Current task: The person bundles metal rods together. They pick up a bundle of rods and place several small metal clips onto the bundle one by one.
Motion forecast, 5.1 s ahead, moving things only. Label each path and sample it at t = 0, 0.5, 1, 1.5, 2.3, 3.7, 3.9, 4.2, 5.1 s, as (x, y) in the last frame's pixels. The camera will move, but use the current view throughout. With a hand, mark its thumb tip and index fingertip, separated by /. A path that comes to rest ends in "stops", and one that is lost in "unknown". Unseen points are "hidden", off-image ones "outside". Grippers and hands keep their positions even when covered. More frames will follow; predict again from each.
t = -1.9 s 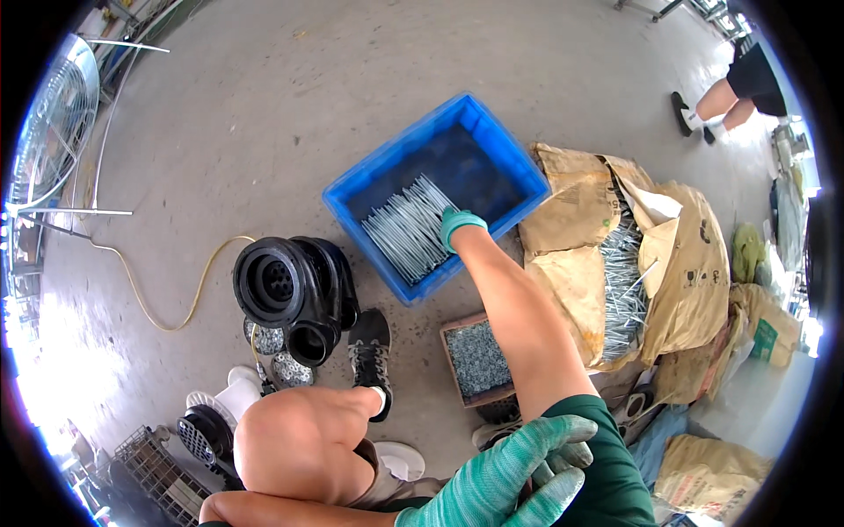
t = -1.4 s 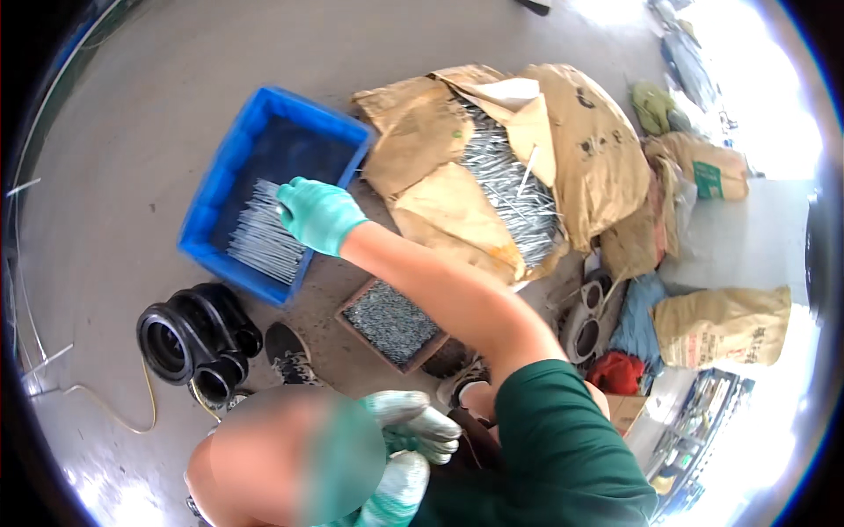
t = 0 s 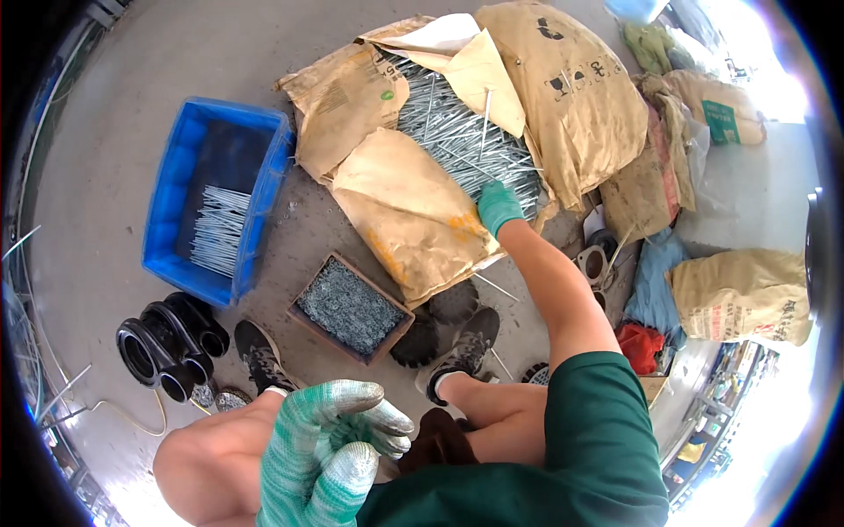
bundle of long metal rods: hidden (521, 177) (504, 161) (555, 208) (534, 225) outside outside (358, 526) (287, 477)
left hand: (372, 457)/(368, 388) (372, 487)/(370, 418) (383, 515)/(388, 460) (389, 502)/(399, 461) (382, 485)/(384, 435) (293, 486)/(351, 522) (316, 466)/(371, 462) (335, 448)/(385, 460) (278, 485)/(315, 450)
right hand: (487, 199)/(488, 196) (499, 197)/(497, 193) (530, 173)/(546, 170) (540, 208)/(537, 224) (525, 226)/(533, 231) outside outside outside (349, 502)/(320, 507)

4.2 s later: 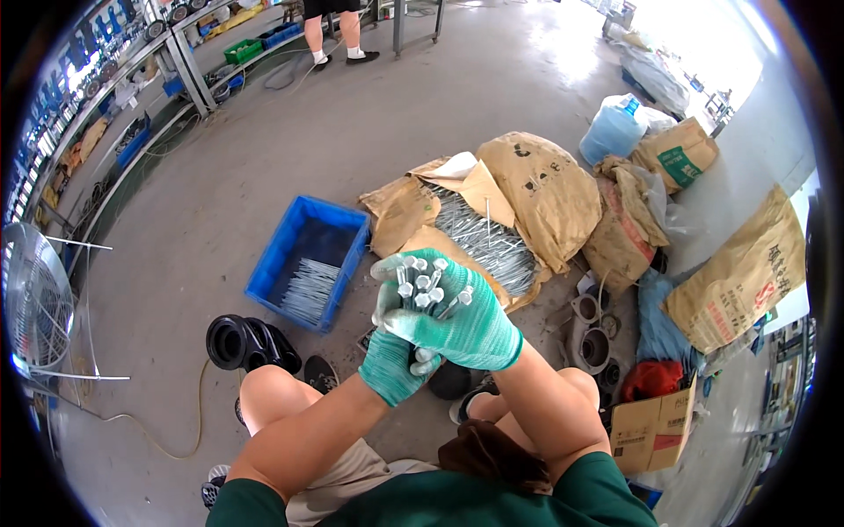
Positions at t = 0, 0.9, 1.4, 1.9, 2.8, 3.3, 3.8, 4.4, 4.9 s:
bundle of long metal rods: (423, 295) (384, 312) (410, 333) (417, 334) (439, 349) (419, 361) (376, 320) (430, 347) (478, 326)
left hand: (413, 296)/(436, 299) (381, 304)/(404, 291) (425, 344)/(430, 339) (431, 348)/(441, 346) (442, 370)/(451, 377) (436, 353)/(432, 379) (381, 310)/(398, 326) (442, 385)/(436, 375) (421, 336)/(439, 340)
right hand: (396, 324)/(387, 268) (409, 358)/(392, 352) (434, 311)/(428, 296) (458, 289)/(446, 285) (465, 308)/(456, 300) (483, 263)/(476, 271) (420, 357)/(406, 315) (428, 308)/(419, 331) (484, 282)/(472, 320)

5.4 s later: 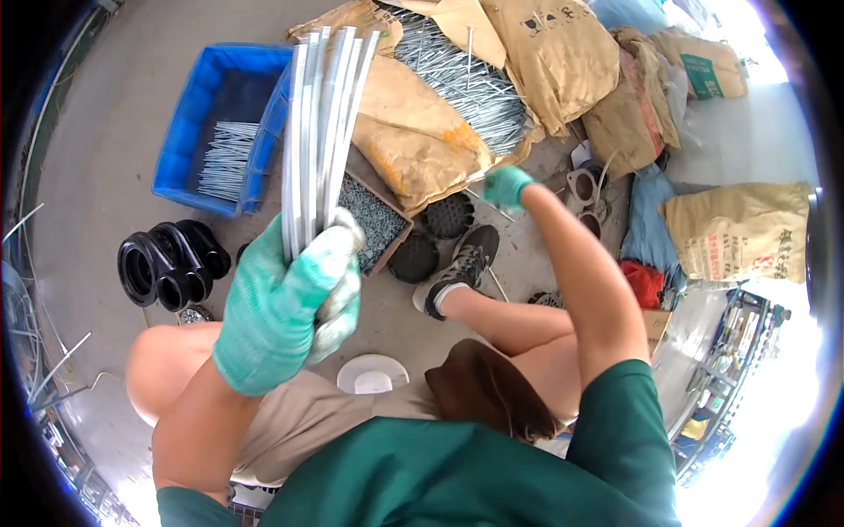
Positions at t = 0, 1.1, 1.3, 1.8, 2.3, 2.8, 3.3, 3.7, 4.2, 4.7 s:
bundle of long metal rods: (316, 165) (341, 232) (352, 248) (217, 235) (212, 246) (282, 244) (283, 301) (322, 408) (170, 241) (157, 206)
single long metal rod: (492, 206) (377, 266) hidden hidden hidden hidden hidden hidden hidden hidden
single long metal rod: (497, 283) hidden hidden (485, 272) (478, 258) (644, 255) (351, 223) hidden hidden hidden
left hand: (346, 227)/(356, 240) (353, 262)/(383, 263) (352, 302)/(374, 287) (221, 281)/(258, 264) (223, 284)/(253, 271) (329, 311)/(333, 294) (317, 361)/(336, 309) (335, 458)/(358, 406) (215, 336)/(243, 285) (160, 248)/(203, 244)
right hand: (487, 201)/(488, 193) (432, 317)/(430, 312) (436, 370)/(429, 356) (507, 284)/(506, 280) (492, 279)/(494, 277) (657, 263)/(642, 236) (326, 341)/(345, 327) (294, 400)/(302, 390) (338, 192)/(332, 192) (366, 244)/(358, 230)

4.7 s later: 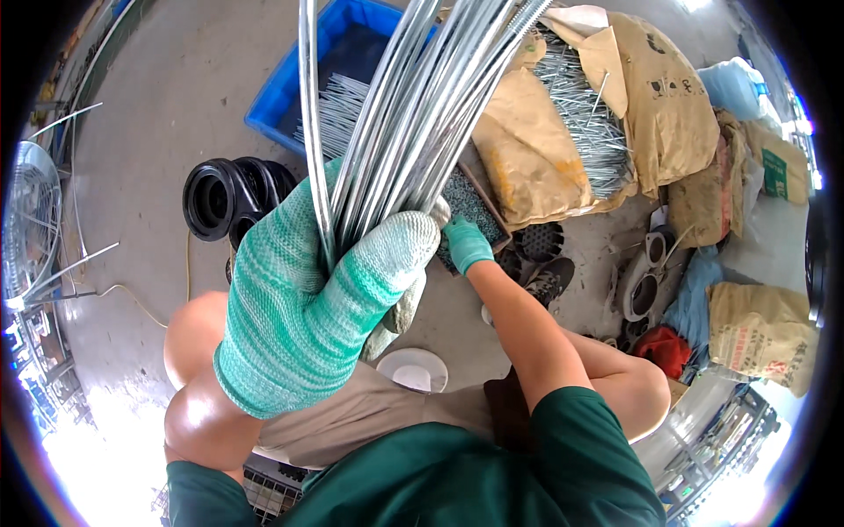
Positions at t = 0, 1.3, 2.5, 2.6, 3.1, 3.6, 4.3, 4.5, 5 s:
bundle of long metal rods: (396, 138) (466, 269) (459, 278) (461, 277) (458, 283) (480, 294) (487, 288) (488, 293) (490, 316)
handful of small metal clips: (458, 225) (635, 304) (642, 323) (637, 342) (643, 376) (643, 380) (640, 371) (646, 378) (658, 365)
left hand: (420, 201)/(424, 209) (453, 337)/(445, 310) (456, 340)/(445, 322) (454, 344)/(446, 326) (456, 361)/(448, 336) (469, 377)/(462, 338) (467, 368)/(466, 332) (471, 363)/(467, 324) (483, 371)/(470, 342)
right hand: (454, 241)/(449, 225) (661, 274)/(630, 263) (654, 306)/(621, 283) (662, 308)/(624, 287) (673, 342)/(636, 324) (669, 349)/(624, 327) (678, 333)/(634, 303) (681, 344)/(637, 323) (694, 329)/(660, 310)

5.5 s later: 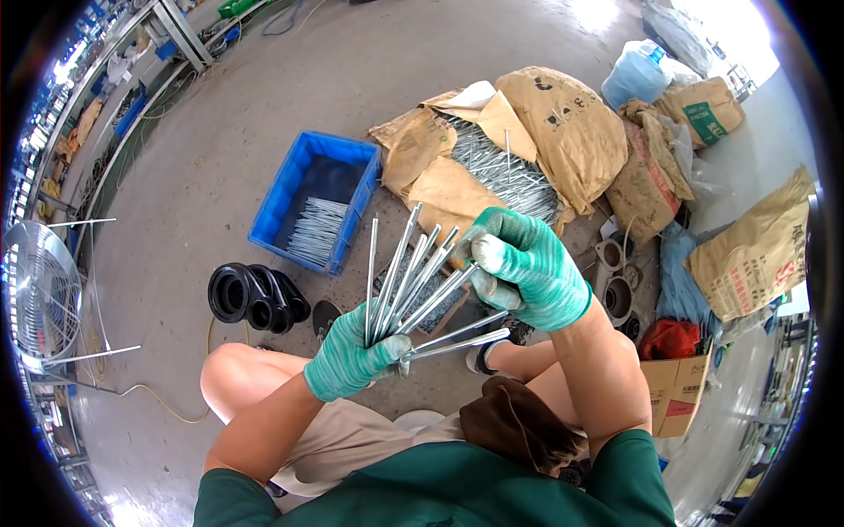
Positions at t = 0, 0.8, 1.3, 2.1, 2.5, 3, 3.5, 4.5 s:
bundle of long metal rods: (405, 303) (412, 303) (413, 305) (410, 300) (417, 304) stops
handful of small metal clips: (492, 274) (499, 290) (491, 292) (490, 277) (493, 276) (485, 272) (484, 275) (493, 279)
left hand: (410, 337)/(403, 329) (403, 333)/(409, 333) (408, 337)/(408, 334) (393, 327)/(402, 318) (400, 337)/(407, 324) stops
right hand: (484, 236)/(462, 253) (488, 257)/(466, 260) (472, 266)/(466, 252) (482, 244)/(462, 238) (492, 246)/(474, 245) (482, 261)/(469, 255) (480, 264)/(470, 256) (484, 244)/(470, 244)

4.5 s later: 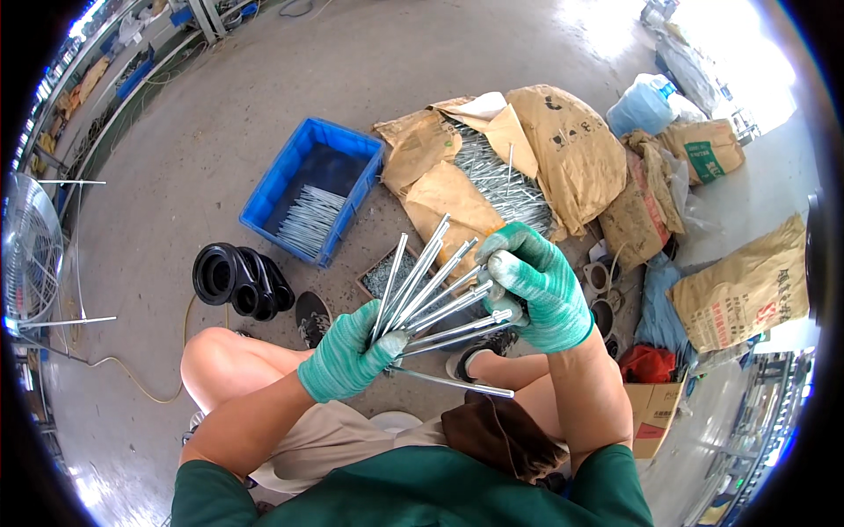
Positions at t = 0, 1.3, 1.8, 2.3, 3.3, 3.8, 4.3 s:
bundle of long metal rods: (422, 307) (424, 331) (422, 317) (428, 315) (418, 323) (422, 329) (421, 329)
handful of small metal clips: (505, 290) (505, 327) (511, 300) (511, 297) (493, 299) (502, 311) (510, 298)
left hand: (405, 338)/(405, 318) (405, 364)/(404, 353) (394, 345)/(402, 331) (403, 350)/(407, 335) (402, 349)/(402, 333) (400, 344)/(401, 339) (399, 345)/(397, 342)
right hand: (501, 255)/(485, 253) (490, 294)/(479, 309) (504, 268)/(483, 262) (497, 262)/(485, 256) (490, 266)/(479, 255) (489, 282)/(471, 271) (506, 269)/(490, 257)

